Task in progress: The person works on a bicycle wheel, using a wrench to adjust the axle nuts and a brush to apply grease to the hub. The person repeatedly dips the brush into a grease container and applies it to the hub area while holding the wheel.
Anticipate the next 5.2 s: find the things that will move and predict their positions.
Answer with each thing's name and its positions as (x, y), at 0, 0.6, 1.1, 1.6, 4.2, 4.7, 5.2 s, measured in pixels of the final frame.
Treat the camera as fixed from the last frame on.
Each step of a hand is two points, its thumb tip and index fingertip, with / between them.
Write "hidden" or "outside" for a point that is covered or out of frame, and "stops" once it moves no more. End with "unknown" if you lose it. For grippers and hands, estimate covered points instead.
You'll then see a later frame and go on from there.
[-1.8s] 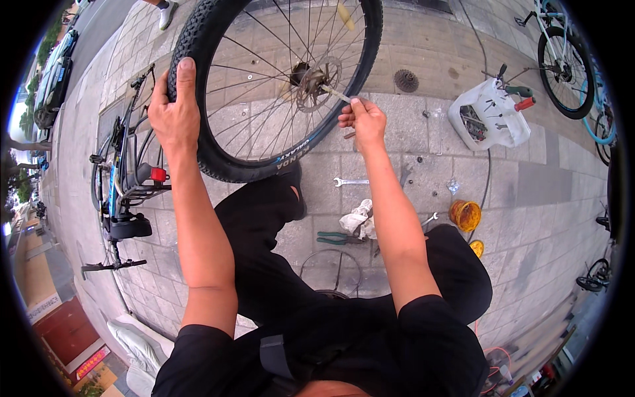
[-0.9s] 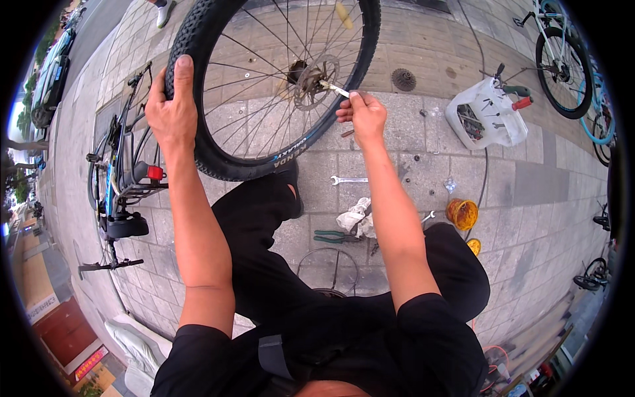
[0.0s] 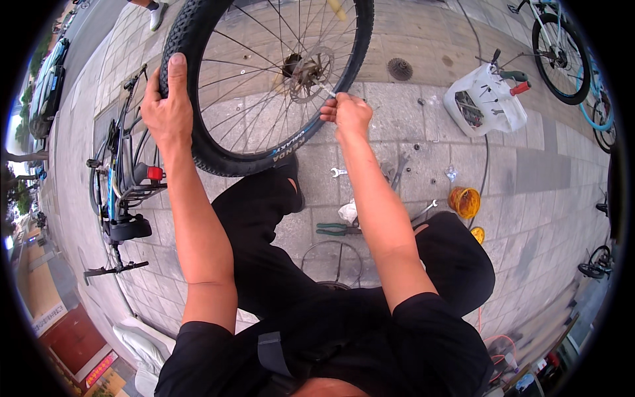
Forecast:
bicycle wheel with black tire and disc rotor: (278, 66) (281, 66) (293, 60) (287, 60) (325, 59) hidden hidden
small grease brush: (328, 91) (330, 100) (346, 91) (473, 192) hidden hidden hidden
round yellow grease tub lid: (477, 234) (477, 234) (477, 234) (477, 234) (472, 201) (468, 198) (464, 197)
left hand: (180, 57)/(163, 67) (180, 51)/(162, 67) (178, 45)/(163, 59) (193, 31)/(168, 44) (222, 20)/outside unknown
right hand: (341, 94)/(335, 96) (347, 93)/(338, 94) (350, 94)/(342, 95) (477, 199)/(478, 198) (455, 209)/(458, 206) (458, 203)/(475, 191) (453, 204)/(474, 188)

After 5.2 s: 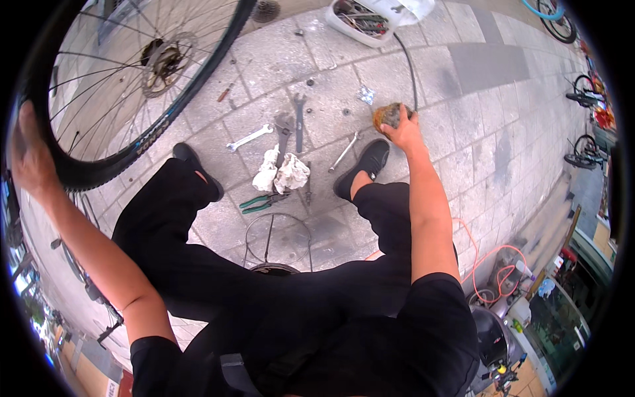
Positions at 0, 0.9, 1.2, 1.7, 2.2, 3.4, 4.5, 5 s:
bicycle wheel with black tire and disc rotor: hidden (120, 76) (121, 77) (111, 93) (112, 95) (109, 103) (167, 113) (167, 114)
small dark metal axle nut: hidden hidden hidden hidden hidden (315, 122) (324, 130) (318, 128)
right hand: (383, 128)/(404, 103) (278, 191)/(282, 191) (274, 209)/(280, 205) (319, 186)/(326, 182) (330, 144)/(337, 145) (314, 129)/(318, 121) (321, 138)/(325, 121) (318, 136)/(322, 121)

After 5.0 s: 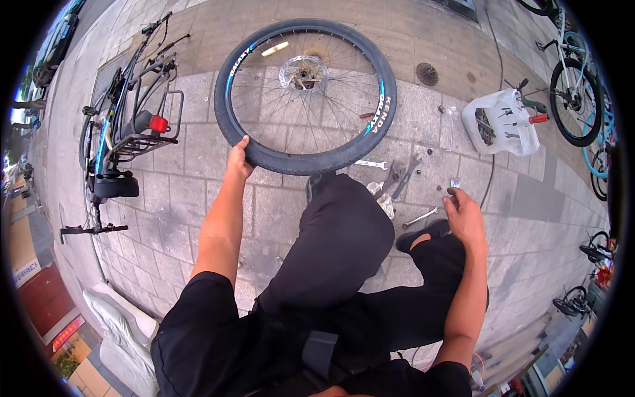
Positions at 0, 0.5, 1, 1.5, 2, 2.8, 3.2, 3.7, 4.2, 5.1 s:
bicycle wheel with black tire and disc rotor: (305, 92) (309, 73) outside (327, 40) (311, 94) stops
small clear plastic bag of parts: (454, 184) (454, 184) (454, 184) (454, 184) (454, 184) (454, 184) (454, 184) (447, 183) (445, 181) (493, 181)
small dark metal axle nut: (449, 196) (452, 195) (460, 195) (466, 199) (459, 195) hidden hidden hidden hidden hidden
left hand: (248, 136)/(252, 138) (227, 102)/(235, 98) outside (240, 26)/(256, 30) (252, 146)/(258, 150) (243, 151)/(249, 155) (241, 162)/(227, 162) (275, 164)/(265, 153) (301, 158)/(294, 148) (498, 164)/(484, 151)
right hand: (449, 201)/(453, 193) (451, 200)/(454, 191) (457, 200)/(461, 189) (463, 205)/(468, 195) (457, 202)/(460, 194) (444, 205)/(443, 210) (448, 189)/(454, 186) (448, 188)/(449, 190) (445, 186)/(443, 187) (492, 175)/(488, 167)

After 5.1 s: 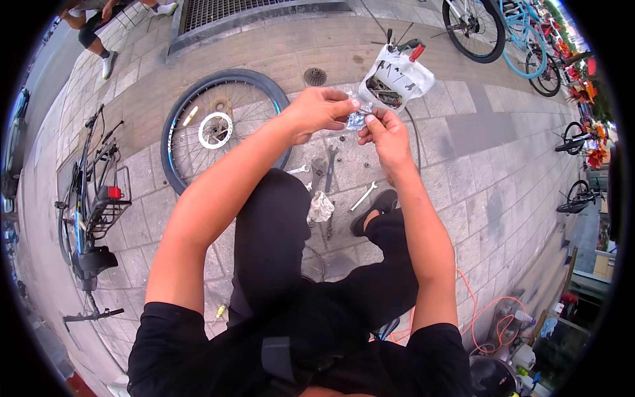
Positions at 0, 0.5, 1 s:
small clear plastic bag of parts: (357, 117) (365, 143) (380, 142)
left hand: (355, 102)/(349, 103) (355, 142)/(358, 142) (370, 146)/(378, 148)
right hand: (370, 117)/(366, 114) (367, 132)/(362, 130) (377, 131)/(372, 134)

